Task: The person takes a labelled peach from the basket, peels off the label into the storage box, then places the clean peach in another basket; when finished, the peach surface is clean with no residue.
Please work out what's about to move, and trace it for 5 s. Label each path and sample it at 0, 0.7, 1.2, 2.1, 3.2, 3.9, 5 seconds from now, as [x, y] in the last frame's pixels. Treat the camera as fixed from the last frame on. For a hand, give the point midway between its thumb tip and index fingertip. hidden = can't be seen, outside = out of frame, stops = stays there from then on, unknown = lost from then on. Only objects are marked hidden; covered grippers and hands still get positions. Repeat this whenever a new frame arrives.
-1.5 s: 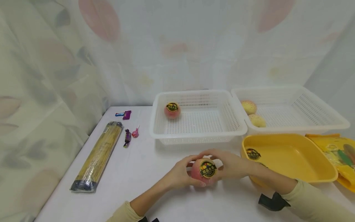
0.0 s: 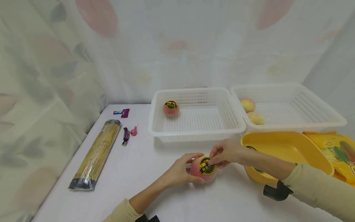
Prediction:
round black and yellow label: [207, 166] [246, 143] [266, 150] stops
left hand: [200, 168] [200, 168] [200, 169] [200, 168] [200, 168] [198, 167] [150, 125]
right hand: [206, 162] [248, 142] [267, 150] [268, 150] [207, 161] [199, 165] [199, 165]

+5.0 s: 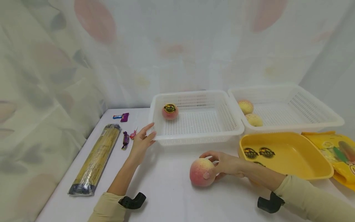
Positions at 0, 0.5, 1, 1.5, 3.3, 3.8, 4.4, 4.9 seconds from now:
pink and yellow peach: [202, 173] [204, 171] [230, 121] [260, 101] [264, 110] stops
right hand: [198, 168] [200, 165] [228, 118] [261, 96] [267, 104] [273, 102] [279, 99] unknown

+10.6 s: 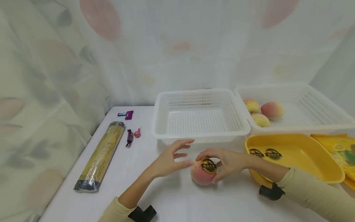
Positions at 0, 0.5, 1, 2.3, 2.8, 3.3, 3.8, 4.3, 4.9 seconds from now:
round black and yellow label: [209, 165] [208, 168] [206, 171] [215, 152] [267, 147] [283, 169] stops
left hand: [188, 150] [200, 166] [200, 172] stops
right hand: [201, 171] [201, 171] [209, 161] [216, 148] [267, 145] [282, 168] [281, 164] [238, 149] [197, 167]

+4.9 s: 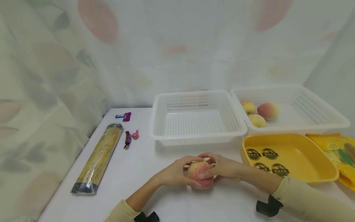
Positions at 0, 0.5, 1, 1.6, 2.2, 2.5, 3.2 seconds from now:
pink and yellow peach: [201, 175] [201, 175] [201, 175] [208, 154] [272, 107] [277, 117] hidden
left hand: [198, 173] [152, 126] [149, 127] stops
right hand: [195, 167] [195, 169] [196, 169] [205, 146] [270, 102] [275, 113] unknown

